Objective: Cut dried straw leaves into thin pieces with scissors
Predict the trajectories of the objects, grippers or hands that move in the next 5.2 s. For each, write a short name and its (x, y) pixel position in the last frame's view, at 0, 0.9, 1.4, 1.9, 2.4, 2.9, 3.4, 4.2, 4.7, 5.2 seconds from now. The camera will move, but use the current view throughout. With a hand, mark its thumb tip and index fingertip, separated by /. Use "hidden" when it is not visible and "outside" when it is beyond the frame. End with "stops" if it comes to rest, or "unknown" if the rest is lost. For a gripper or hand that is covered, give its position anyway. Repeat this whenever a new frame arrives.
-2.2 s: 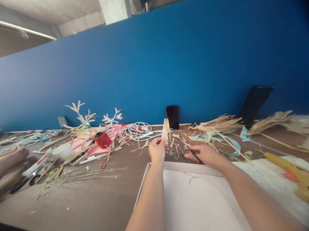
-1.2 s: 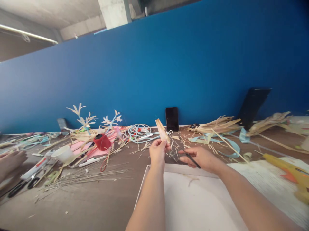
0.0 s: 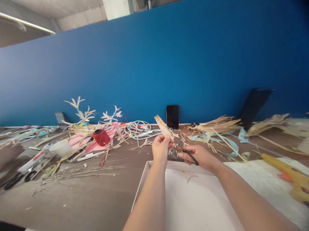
dried straw leaf piece: (164, 127) (162, 130) (163, 135) (163, 136) (162, 134) (162, 134) (159, 130) (166, 128) (190, 139) (190, 139)
black-handled scissors: (185, 151) (185, 151) (184, 148) (184, 148) (184, 147) (184, 148) (187, 147) (195, 141) (203, 134) (203, 136)
left hand: (170, 135)/(168, 136) (173, 136)/(170, 136) (175, 136)/(173, 136) (175, 136)/(174, 136) (173, 135)/(172, 136) (172, 135)/(170, 137) (165, 135)/(166, 135) (168, 135)/(169, 136) (189, 147)/(188, 150) (186, 145)/(184, 149)
right hand: (179, 155)/(175, 150) (177, 154)/(174, 148) (177, 150)/(175, 148) (177, 150)/(175, 149) (177, 150)/(175, 149) (176, 150)/(174, 147) (180, 149)/(177, 144) (187, 143)/(185, 138) (194, 138)/(193, 131) (194, 139)/(192, 131)

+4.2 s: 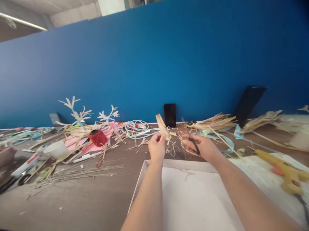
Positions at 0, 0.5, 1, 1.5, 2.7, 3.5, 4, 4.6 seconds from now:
dried straw leaf piece: (163, 127) (186, 138) (186, 138) (185, 138) (153, 124) (159, 126) stops
black-handled scissors: (191, 139) (199, 132) (199, 134) (196, 135) (181, 152) (179, 150) stops
left hand: (165, 134)/(165, 135) (185, 145)/(184, 148) (183, 143)/(181, 147) (182, 142)/(179, 147) (159, 132)/(158, 133) (164, 133)/(162, 134) (165, 134)/(164, 134) (167, 134)/(166, 135)
right hand: (183, 141)/(181, 136) (190, 136)/(189, 129) (190, 137)/(188, 130) (187, 139)/(185, 131) (176, 158)/(171, 147) (172, 155)/(168, 147) (173, 152)/(169, 147) (173, 152)/(169, 146)

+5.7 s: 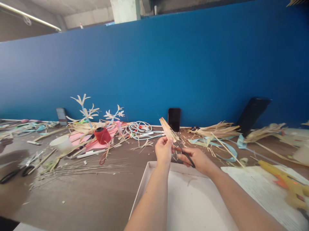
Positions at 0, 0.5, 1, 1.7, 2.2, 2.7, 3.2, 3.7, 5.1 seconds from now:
dried straw leaf piece: (167, 130) (167, 130) (170, 131) (170, 133) (170, 133) (171, 133) (170, 135) (191, 142) (191, 143)
black-handled scissors: (183, 153) (184, 153) (184, 152) (182, 151) (182, 152) (183, 151) (195, 142) (204, 140) (207, 138)
left hand: (172, 137)/(171, 139) (172, 137)/(171, 139) (174, 138)/(173, 141) (171, 137)/(171, 139) (172, 137)/(171, 139) (172, 137)/(172, 139) (171, 139)/(171, 141) (185, 150)/(187, 151) (190, 150)/(186, 152)
right hand: (178, 155)/(174, 150) (178, 156)/(175, 150) (178, 155)/(175, 149) (177, 156)/(174, 151) (178, 157)/(174, 151) (178, 156)/(174, 151) (186, 143)/(186, 140) (196, 141)/(197, 135) (197, 140)/(195, 135)

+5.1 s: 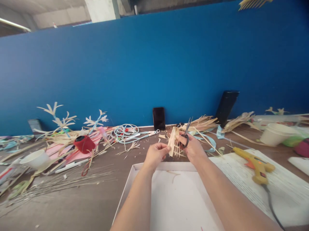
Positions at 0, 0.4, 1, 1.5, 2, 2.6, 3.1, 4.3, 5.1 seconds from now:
dried straw leaf piece: (172, 141) (173, 140) (162, 135) (148, 130) (146, 130) (148, 131) (147, 132) stops
black-handled scissors: (186, 133) (186, 136) (179, 137) (170, 153) (168, 152) (168, 151) stops
left hand: (171, 147)/(169, 149) (172, 148)/(169, 149) (162, 142)/(160, 143) (150, 137)/(149, 137) (151, 136)/(149, 137) (153, 137)/(151, 138) stops
right hand: (177, 136)/(177, 132) (177, 137)/(178, 136) (172, 138)/(170, 134) (164, 158)/(161, 152) (161, 157)/(159, 151) (161, 155)/(159, 149) (161, 154)/(160, 150) (161, 155)/(159, 150) (161, 152)/(159, 147)

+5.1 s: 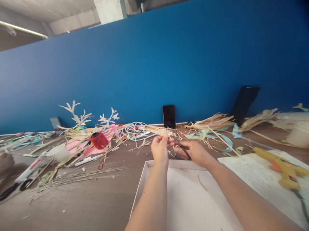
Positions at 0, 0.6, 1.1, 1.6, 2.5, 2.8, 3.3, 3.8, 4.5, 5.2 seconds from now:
dried straw leaf piece: (159, 131) (158, 130) (159, 129) (160, 129) (159, 129) (160, 128) (168, 127) (173, 129) (169, 129) (175, 131)
black-handled scissors: (182, 146) (181, 147) (182, 149) (182, 149) (182, 149) (182, 150) (183, 150) (186, 144) (189, 148) (189, 145)
left hand: (168, 133)/(165, 137) (166, 133)/(164, 136) (164, 134)/(163, 136) (166, 134)/(164, 136) (165, 134)/(163, 135) (163, 134)/(163, 135) (169, 135)/(169, 136) (173, 137)/(174, 136) (167, 137)/(169, 137) (172, 138)/(174, 138)
right hand: (175, 150)/(172, 144) (175, 150)/(172, 145) (175, 153)/(172, 148) (176, 153)/(173, 148) (175, 153)/(172, 146) (176, 155)/(172, 148) (177, 155)/(173, 148) (179, 148)/(176, 145) (183, 153)/(185, 154) (182, 149)/(183, 149)

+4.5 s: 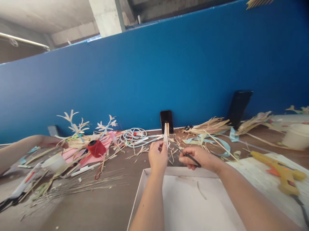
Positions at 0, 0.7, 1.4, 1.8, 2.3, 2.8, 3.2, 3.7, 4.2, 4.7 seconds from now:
dried straw leaf piece: (167, 135) (172, 137) (176, 139) (177, 138) (177, 139) (177, 139) (176, 139) (176, 140) (175, 142) (178, 141)
black-handled scissors: (186, 154) (186, 151) (187, 148) (187, 148) (187, 148) (188, 148) (188, 148) (187, 151) (187, 153) (191, 151)
left hand: (165, 143)/(166, 143) (169, 144)/(171, 144) (173, 145)/(174, 147) (173, 146)/(175, 147) (174, 146)/(175, 148) (173, 146)/(174, 148) (170, 144)/(170, 147) (165, 141)/(165, 143) (163, 141)/(164, 143) (173, 147)/(171, 149)
right hand: (181, 160)/(182, 161) (179, 156)/(181, 155) (181, 153)/(180, 153) (180, 152)/(181, 153) (180, 153)/(180, 152) (180, 153)/(182, 153) (182, 153)/(183, 155) (182, 156)/(182, 157) (182, 158)/(181, 159) (186, 155)/(186, 156)

